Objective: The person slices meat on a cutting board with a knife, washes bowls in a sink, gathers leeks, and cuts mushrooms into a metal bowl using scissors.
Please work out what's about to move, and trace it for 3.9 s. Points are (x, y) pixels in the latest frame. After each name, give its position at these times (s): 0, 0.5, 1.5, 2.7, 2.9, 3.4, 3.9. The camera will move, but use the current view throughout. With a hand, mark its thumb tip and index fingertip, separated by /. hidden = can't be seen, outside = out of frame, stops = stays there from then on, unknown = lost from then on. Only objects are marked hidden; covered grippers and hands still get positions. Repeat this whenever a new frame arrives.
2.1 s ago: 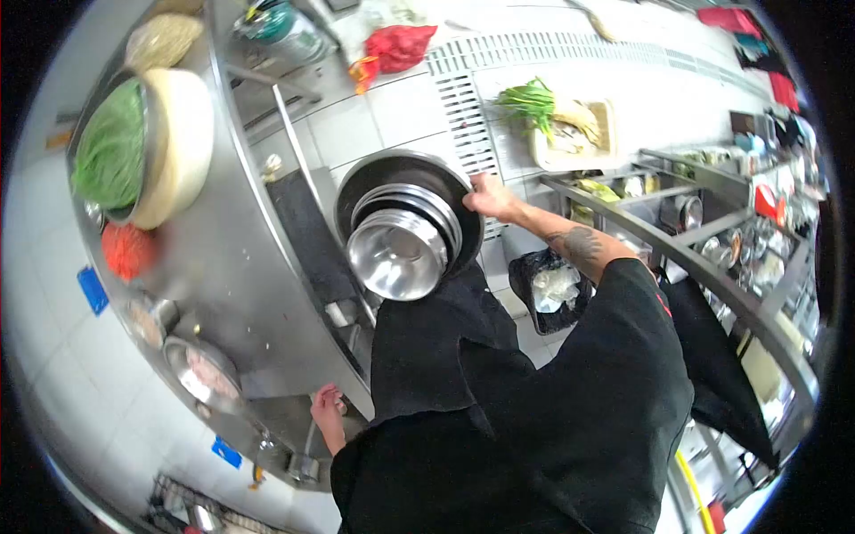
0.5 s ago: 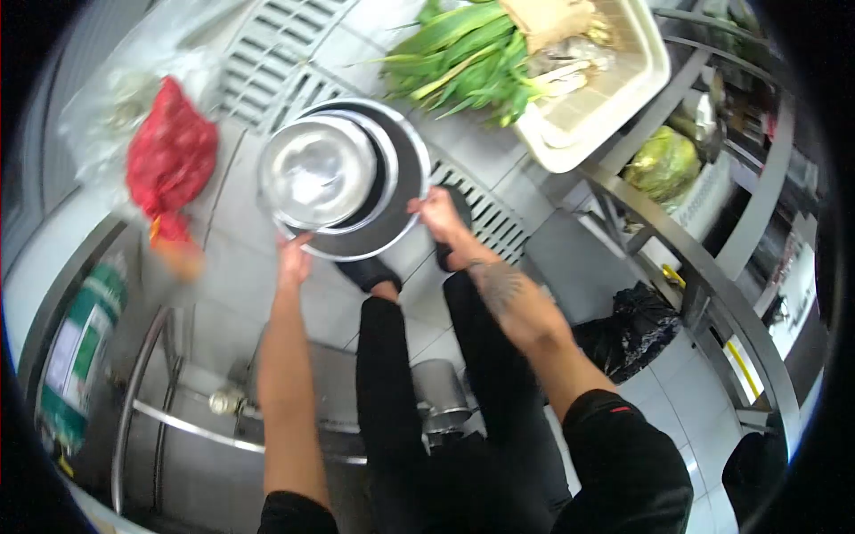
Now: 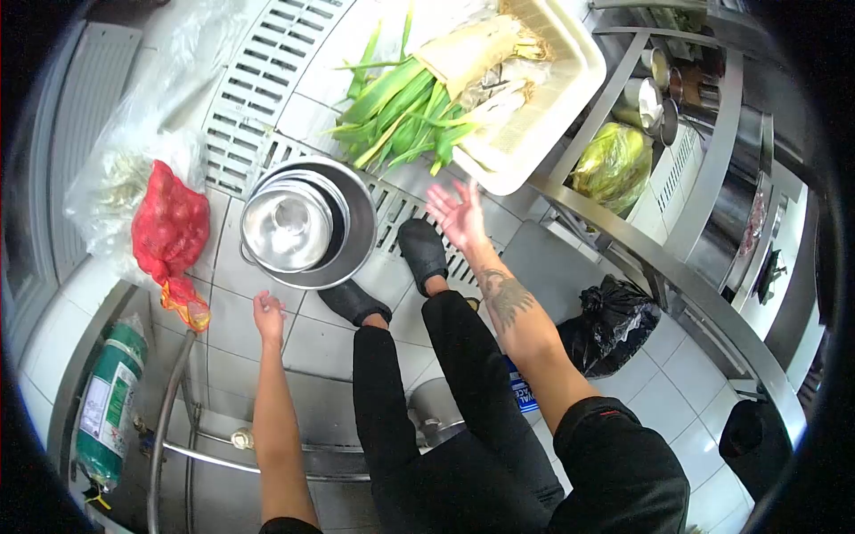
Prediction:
stack of white plastic tubs: (521, 93) (536, 101) (475, 168) (312, 504) (322, 508) (361, 516) (333, 500)
paper-wrapped bundle of leeks: (441, 83) (441, 83) (456, 232) (373, 494) (373, 506) hidden hidden
left hand: (276, 300)/(269, 291) (324, 240)/(325, 233) (379, 222)/(332, 198) outside/(396, 530) outside outside (347, 504)/(356, 499)
right hand: (465, 181)/(448, 182) (480, 150)/(469, 139) (549, 289)/(533, 271) (388, 530)/(381, 520) (373, 533)/(369, 525) (402, 527)/(411, 525) (326, 460)/(331, 453)

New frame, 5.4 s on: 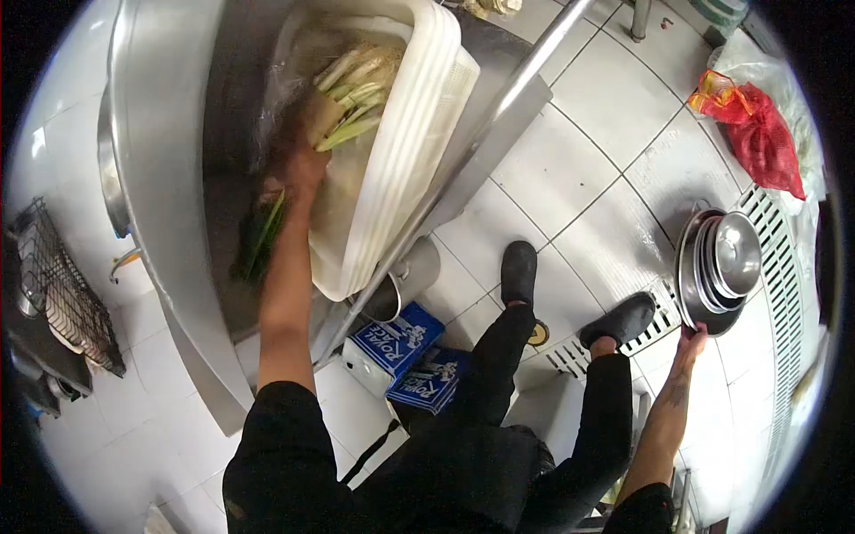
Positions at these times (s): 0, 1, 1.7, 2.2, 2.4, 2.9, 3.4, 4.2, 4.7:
stack of nested steel bowls: (716, 270) (704, 331) (507, 314) hidden hidden hidden hidden hidden hidden
paper-wrapped bundle of leeks: (310, 140) (419, 317) (353, 454) (343, 444) (336, 442) (301, 478) (298, 497) hidden hidden
left hand: (329, 149)/(295, 113) (369, 335)/(331, 306) (358, 477)/(323, 451) (346, 470)/(315, 451) (341, 478)/(315, 456) (302, 500)/(273, 473) (299, 526)/(250, 495) unknown
right hand: (697, 322)/(699, 315) (694, 420)/(700, 420) (606, 442)/(611, 431) (307, 194)/(309, 180) (310, 175)/(318, 163) (311, 172)/(333, 183) (335, 175)/(348, 186) (732, 477)/(726, 476) outside

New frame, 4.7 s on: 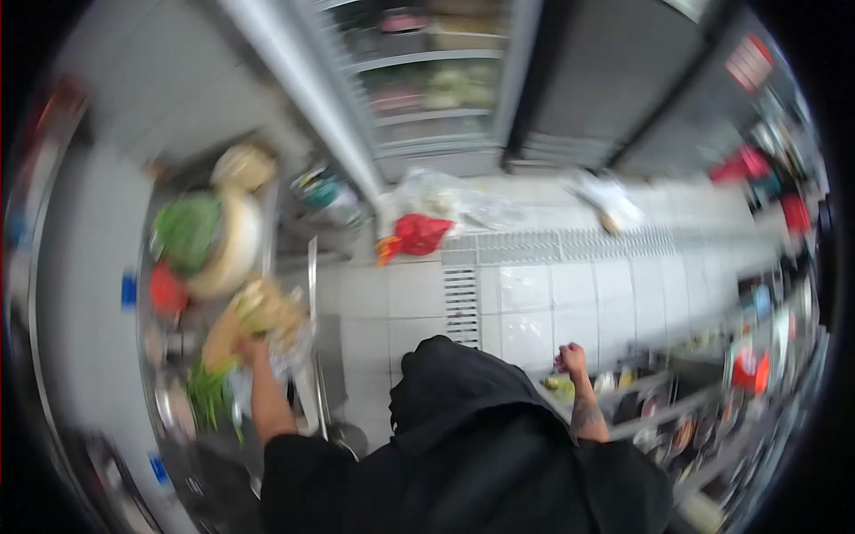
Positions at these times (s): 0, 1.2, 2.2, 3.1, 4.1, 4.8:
paper-wrapped bundle of leeks: (238, 340) hidden hidden hidden (207, 433) (207, 433)
left hand: (260, 337)/(241, 333) (635, 173)/(635, 173) (727, 194)/(726, 196) (737, 229)/(735, 229) (680, 369)/(678, 371) (471, 506)/(461, 511)
right hand: (562, 348)/(561, 352) (590, 353)/(585, 352) (762, 269)/(760, 270) (748, 300)/(745, 301) (641, 315)/(640, 315) (284, 508)/(284, 506)

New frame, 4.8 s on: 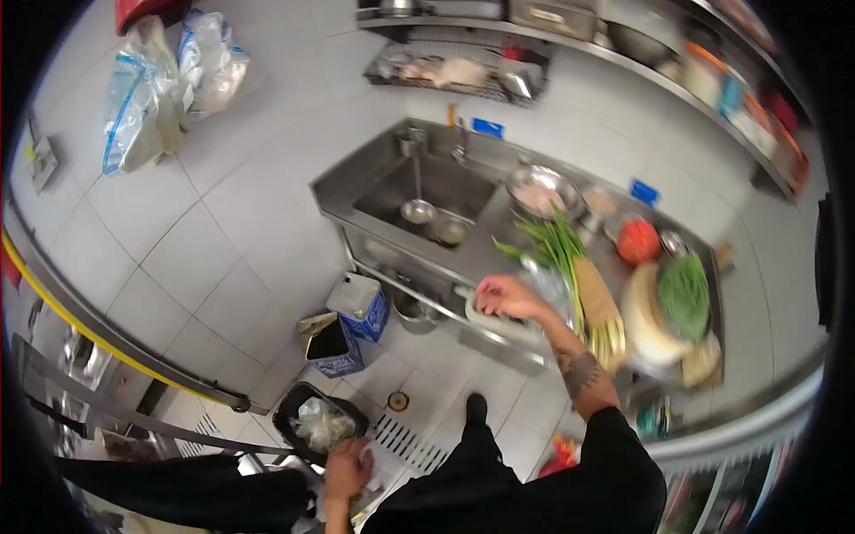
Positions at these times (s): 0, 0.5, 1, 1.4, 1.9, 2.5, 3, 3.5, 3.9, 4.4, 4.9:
red kitchen scissors: hidden hidden hidden hidden (456, 496) outside hidden hidden hidden hidden hidden
left hand: (371, 454)/(370, 441) (485, 520)/(485, 521) (507, 477)/(505, 476) (496, 481)/(492, 482) (492, 515)/(465, 504) outside unknown
right hand: (480, 296)/(479, 295) (480, 71)/(482, 68) (480, 66)/(482, 62) (515, 66)/(517, 61) (493, 480)/(491, 479) outside unknown

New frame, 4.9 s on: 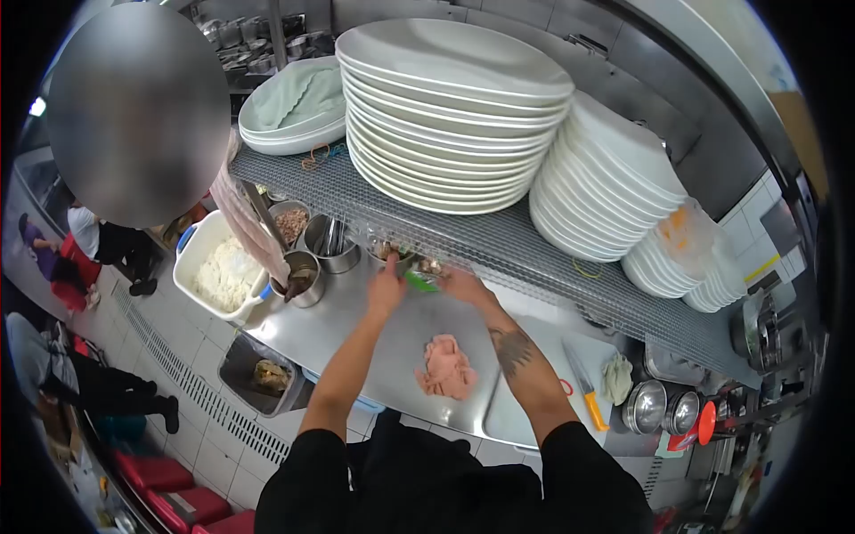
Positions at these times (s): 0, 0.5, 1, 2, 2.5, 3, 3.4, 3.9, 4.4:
red kitchen scissors: (541, 383) (547, 385) (547, 385) (547, 385) (547, 385) (547, 385) (547, 385) (547, 385) (552, 406)
green-topped bag of mushrooms: (426, 275) (466, 289) (488, 335) stops
clear mushroom bag with green and yellow label: (390, 250) (391, 241) (394, 315) (531, 359) (539, 355) stops
clear bag of brown mushrooms: hidden hidden hidden (417, 326) (496, 395) (511, 392) (497, 411) (466, 416) (475, 404)
cylindrical steel canister: (386, 262) (386, 261) (407, 333) (409, 342) stops
small steel mixing bowl: (647, 406) (647, 406) (647, 406) (647, 406) (647, 406) (647, 405) (665, 399) (553, 419) (563, 419)
left hand: (401, 279)/(394, 255) (409, 284)/(403, 257) (382, 364)/(379, 338) (413, 308)/(416, 308) (485, 349)/(485, 353) (509, 363)/(504, 360) (492, 388)/(482, 374) (444, 393)/(439, 395) (472, 383)/(462, 378)
right hand: (440, 287)/(443, 269) (446, 315)/(450, 293) (462, 367)/(470, 340) (538, 364)/(563, 357) (577, 419)/(580, 421) (655, 422)/(662, 422) (675, 410)/(678, 411) (566, 403)/(568, 401) (559, 417)/(565, 409)

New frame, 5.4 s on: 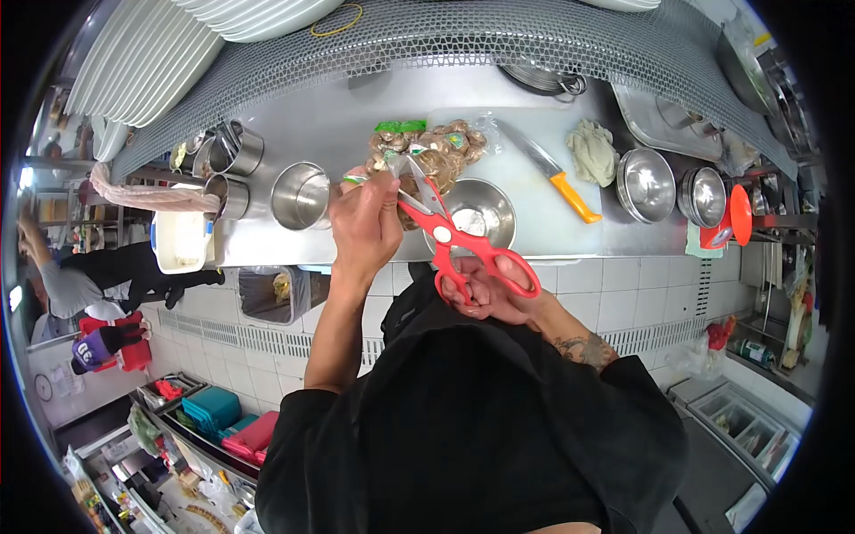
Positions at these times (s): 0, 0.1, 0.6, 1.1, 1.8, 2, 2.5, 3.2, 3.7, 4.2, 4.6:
red kitchen scissors: (458, 240) (458, 226) (435, 230) (388, 257) (490, 184) (510, 167) (557, 184) (538, 197) (509, 195) (491, 202) (520, 191)
clear bag of brown mushrooms: (418, 184) (408, 195) (401, 221) (416, 221) (435, 220) (396, 219) (417, 213) (409, 229) (393, 235) (406, 199) (399, 201)
small steel mixing bowl: (473, 218) (473, 218) (473, 218) (473, 218) (470, 223) (469, 224) (514, 213) stops
left hand: (394, 190)/(396, 186) (421, 216)/(426, 212) (380, 208)/(376, 207) (359, 177)/(353, 177) (433, 243)/(419, 194) (402, 247)/(383, 195) (411, 205)/(420, 173) (430, 206)/(416, 186) (414, 213)/(410, 194) (392, 192)/(396, 171) (382, 169)/(371, 156)
right hand: (510, 255)/(452, 285) (508, 229)/(454, 269) (420, 253)/(421, 219) (411, 281)/(415, 258) (453, 235)/(465, 212) (494, 206)/(516, 190) (553, 209)/(566, 210) (534, 222)/(534, 214) (517, 226)/(519, 216) (501, 227)/(504, 215) (514, 232)/(504, 220)

